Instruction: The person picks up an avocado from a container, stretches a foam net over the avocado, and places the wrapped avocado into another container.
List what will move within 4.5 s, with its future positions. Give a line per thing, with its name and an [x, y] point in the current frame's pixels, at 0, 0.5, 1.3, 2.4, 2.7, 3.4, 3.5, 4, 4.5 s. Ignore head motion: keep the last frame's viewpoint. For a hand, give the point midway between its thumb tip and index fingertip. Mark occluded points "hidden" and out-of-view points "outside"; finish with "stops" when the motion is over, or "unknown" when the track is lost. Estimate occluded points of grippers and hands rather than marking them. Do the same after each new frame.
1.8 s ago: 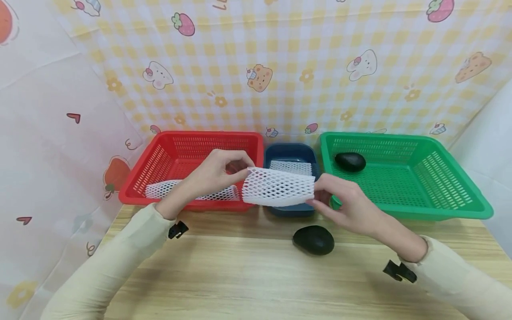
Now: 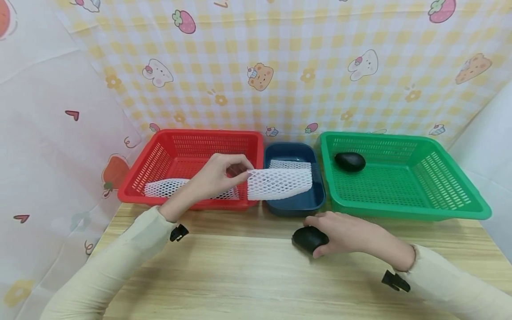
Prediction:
dark avocado: [310, 240] [311, 241] [316, 231] [330, 195] [331, 185] [319, 185] stops
left hand: [250, 176] [252, 178] [251, 179] [249, 179] [249, 178] [251, 179] [252, 179] [254, 182] [265, 177]
right hand: [306, 245] [306, 244] [310, 234] [327, 198] [328, 190] [314, 187] [312, 187] stops

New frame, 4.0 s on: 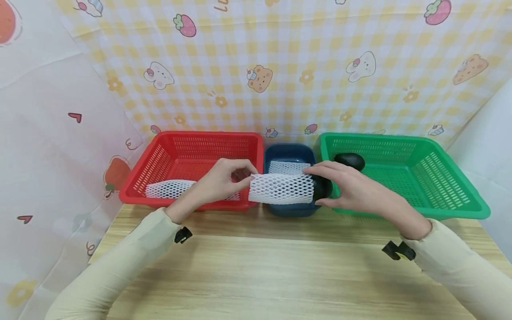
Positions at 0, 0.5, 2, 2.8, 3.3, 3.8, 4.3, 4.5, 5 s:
white foam net sleeve: [282, 188] [282, 188] [287, 182] [288, 179] stops
dark avocado: [318, 187] [317, 188] [310, 183] [310, 176] [308, 176] [306, 177] [303, 179] stops
left hand: [254, 182] [265, 177] [293, 184] [290, 177] [292, 177] [294, 179] [295, 181] stops
right hand: [309, 190] [308, 189] [309, 183] [312, 179] [314, 178] [313, 180] stops

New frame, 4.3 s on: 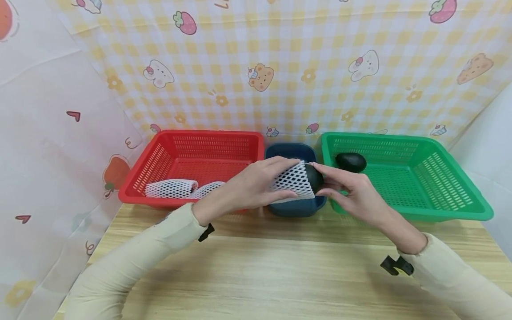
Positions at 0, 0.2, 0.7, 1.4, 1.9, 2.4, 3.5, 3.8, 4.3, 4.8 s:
dark avocado: [305, 180] [304, 180] [302, 180] [297, 183] [296, 183] [294, 183] [291, 184] stops
left hand: [297, 182] [297, 182] [299, 183] [301, 187] [301, 186] [300, 186] [300, 186] [300, 188] stops

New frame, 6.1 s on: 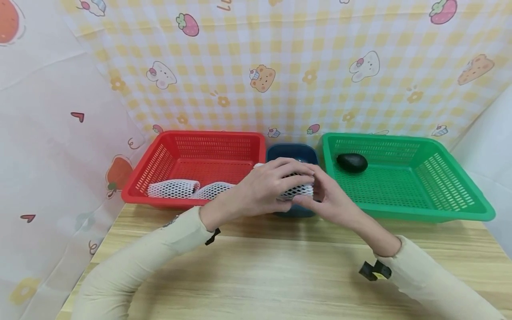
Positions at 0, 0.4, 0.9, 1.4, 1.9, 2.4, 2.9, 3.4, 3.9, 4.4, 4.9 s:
white foam net sleeve: [294, 190] [292, 184] [289, 180] [289, 181] [288, 184] [275, 182] [258, 178] [242, 171] [230, 162] [227, 159] [228, 158]
dark avocado: [292, 190] [291, 184] [287, 180] [287, 181] [286, 184] [273, 181] [255, 178] [239, 170] [227, 161] [224, 158] [225, 157]
left hand: [304, 192] [301, 187] [290, 183] [290, 184] [290, 188] [276, 184] [259, 180] [243, 172] [230, 163] [226, 161] [227, 159]
right hand: [293, 182] [290, 182] [292, 179] [294, 181] [294, 187] [316, 193] [336, 205] [342, 207] stops

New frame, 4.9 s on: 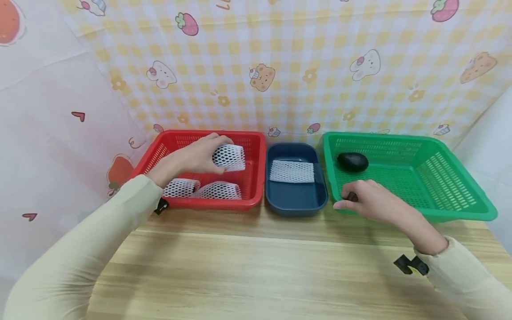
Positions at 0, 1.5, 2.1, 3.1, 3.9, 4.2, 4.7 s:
white foam net sleeve: [228, 157] [239, 175] hidden [234, 175] stops
dark avocado: [225, 156] [236, 175] hidden [233, 175] stops
left hand: [227, 158] [235, 171] [258, 171] [282, 214] stops
right hand: [343, 206] [341, 207] [341, 207] [342, 206] [343, 208] [348, 204] [358, 188]

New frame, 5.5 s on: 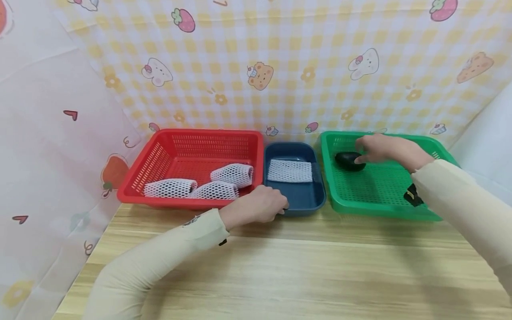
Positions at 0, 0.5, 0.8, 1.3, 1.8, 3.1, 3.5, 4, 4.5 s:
dark avocado: [350, 161] [349, 161] [348, 161] [348, 162] [350, 158] [340, 167] [330, 179] [318, 209] [312, 234]
right hand: [355, 157] [352, 158] [348, 160] [348, 162] [348, 158] [335, 169] [326, 183] [315, 211] [310, 236]

